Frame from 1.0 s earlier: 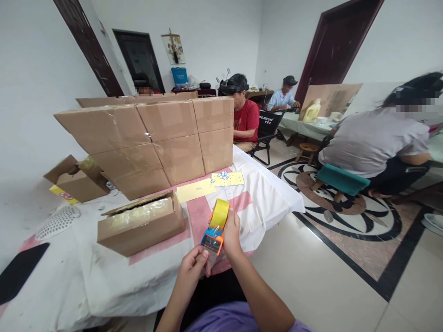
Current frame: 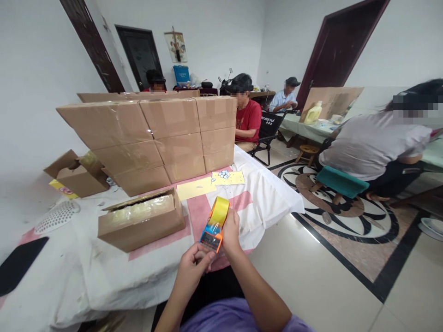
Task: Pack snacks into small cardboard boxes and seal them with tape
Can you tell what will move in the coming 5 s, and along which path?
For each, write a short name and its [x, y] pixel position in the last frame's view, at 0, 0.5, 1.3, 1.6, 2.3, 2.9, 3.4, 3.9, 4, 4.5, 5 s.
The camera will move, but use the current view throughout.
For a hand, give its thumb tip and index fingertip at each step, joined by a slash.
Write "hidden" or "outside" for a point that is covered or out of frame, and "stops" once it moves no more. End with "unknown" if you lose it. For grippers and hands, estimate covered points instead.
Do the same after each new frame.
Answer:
orange and blue tape dispenser with yellow tape: [216, 224] [218, 222] [219, 222] [219, 219] [221, 216] [216, 223] [219, 225] stops
left hand: [214, 250]/[209, 258] [216, 251]/[212, 256] [216, 245]/[212, 256] [214, 240]/[211, 252] [213, 237]/[212, 248] [211, 240]/[209, 252] [212, 243]/[210, 255] [218, 248]/[213, 256] [219, 248]/[214, 256] [221, 250]/[216, 259] [215, 253]/[211, 265]
right hand: [230, 205]/[223, 211] [231, 205]/[222, 208] [231, 205]/[226, 210] [231, 202]/[226, 207] [233, 199]/[227, 207] [228, 206]/[221, 212] [230, 207]/[224, 213] [235, 206]/[229, 213] stops

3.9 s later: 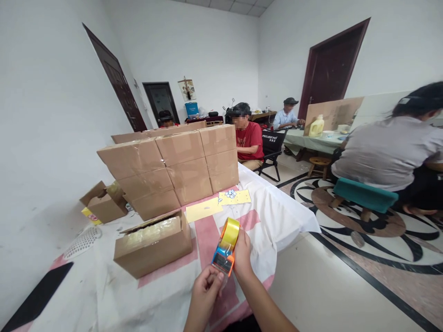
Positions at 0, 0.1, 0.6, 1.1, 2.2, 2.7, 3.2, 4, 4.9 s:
orange and blue tape dispenser with yellow tape: [226, 246] [227, 247] [227, 248] [222, 247] [222, 221] [216, 216] stops
short strip of clear tape: hidden hidden hidden [216, 289] [172, 287] [176, 283] [164, 236] [128, 237] [125, 239]
left hand: [222, 272]/[219, 283] [222, 272]/[219, 283] [223, 274]/[220, 286] [217, 276]/[214, 291] [182, 281]/[177, 274] [178, 288]/[173, 273] [151, 282]/[154, 278] [130, 246]/[121, 236] [134, 257]/[131, 247]
right hand: [238, 226]/[233, 234] [238, 225]/[233, 234] [239, 227]/[232, 233] [236, 227]/[233, 235] [222, 216]/[228, 214] [174, 276]/[176, 278] [163, 230]/[166, 235] [123, 234]/[133, 234] [210, 185]/[211, 187]

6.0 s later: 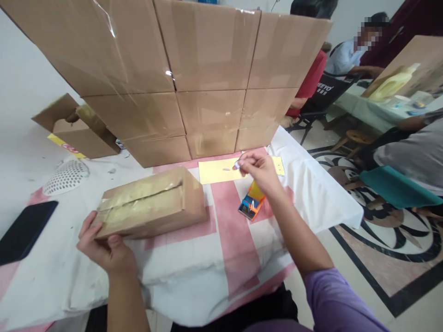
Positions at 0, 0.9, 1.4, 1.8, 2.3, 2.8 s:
small white and blue sticker: [237, 165] [198, 197] [195, 196] [197, 192] [195, 192] [192, 188]
right hand: [237, 161]/[240, 162] [199, 194]/[199, 195] [197, 200]/[193, 195] [199, 198]/[192, 191] [197, 205]/[193, 197] [195, 205]/[195, 200]

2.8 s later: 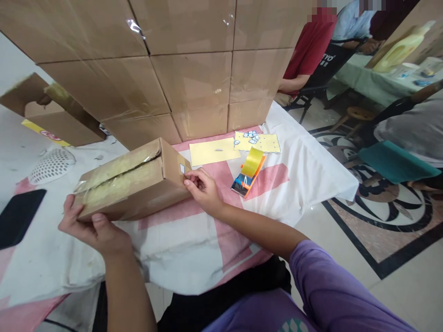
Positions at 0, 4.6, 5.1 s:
small cardboard box with taped flaps: [134, 183] [299, 101] [299, 101]
small open cardboard box: [59, 113] [59, 113] [47, 104]
small white and blue sticker: [182, 168] [300, 120] [300, 120]
left hand: [106, 217]/[84, 207] [138, 198]/[139, 202] [86, 127]/[74, 114]
right hand: [184, 182]/[184, 178] [291, 121]/[322, 115] [280, 193]/[286, 180]

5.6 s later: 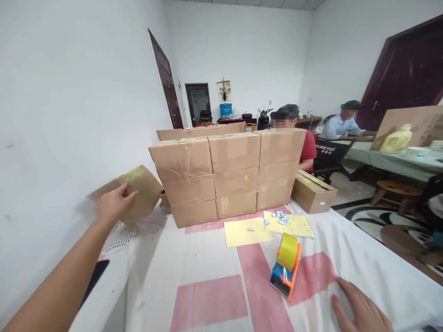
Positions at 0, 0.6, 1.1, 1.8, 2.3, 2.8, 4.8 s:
small open cardboard box: [133, 195] [183, 312] [214, 295] [217, 292] [216, 294] [213, 297] [218, 288]
yellow snack box: [134, 208] [134, 208] [134, 208] [134, 208] [134, 208] [134, 208] [103, 216]
left hand: [138, 191]/[128, 185] [126, 318]/[113, 296] [177, 319]/[175, 319] [178, 312]/[181, 274] [159, 321]/[162, 296] [167, 325]/[161, 301] [91, 230]/[88, 228]
right hand: [337, 298]/[337, 282] [261, 321]/[261, 273] [235, 308]/[241, 245] [235, 308]/[241, 246] [249, 304]/[242, 253] [239, 260]/[230, 271] [251, 269]/[254, 258]

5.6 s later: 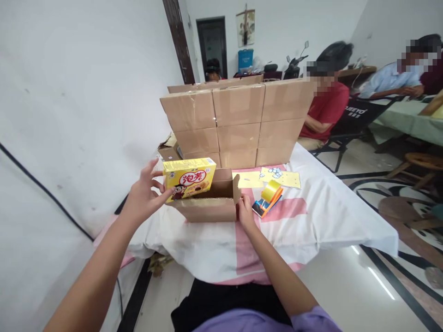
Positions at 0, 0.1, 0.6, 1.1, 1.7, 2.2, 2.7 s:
yellow snack box: [190, 179] [191, 180] [207, 188] [213, 191] [212, 196] stops
left hand: [174, 190]/[156, 160] [179, 191]/[169, 162] [190, 195]/[191, 183] [193, 200]/[197, 192] [195, 204]/[195, 199] [193, 205]/[197, 199] [191, 201]/[193, 190]

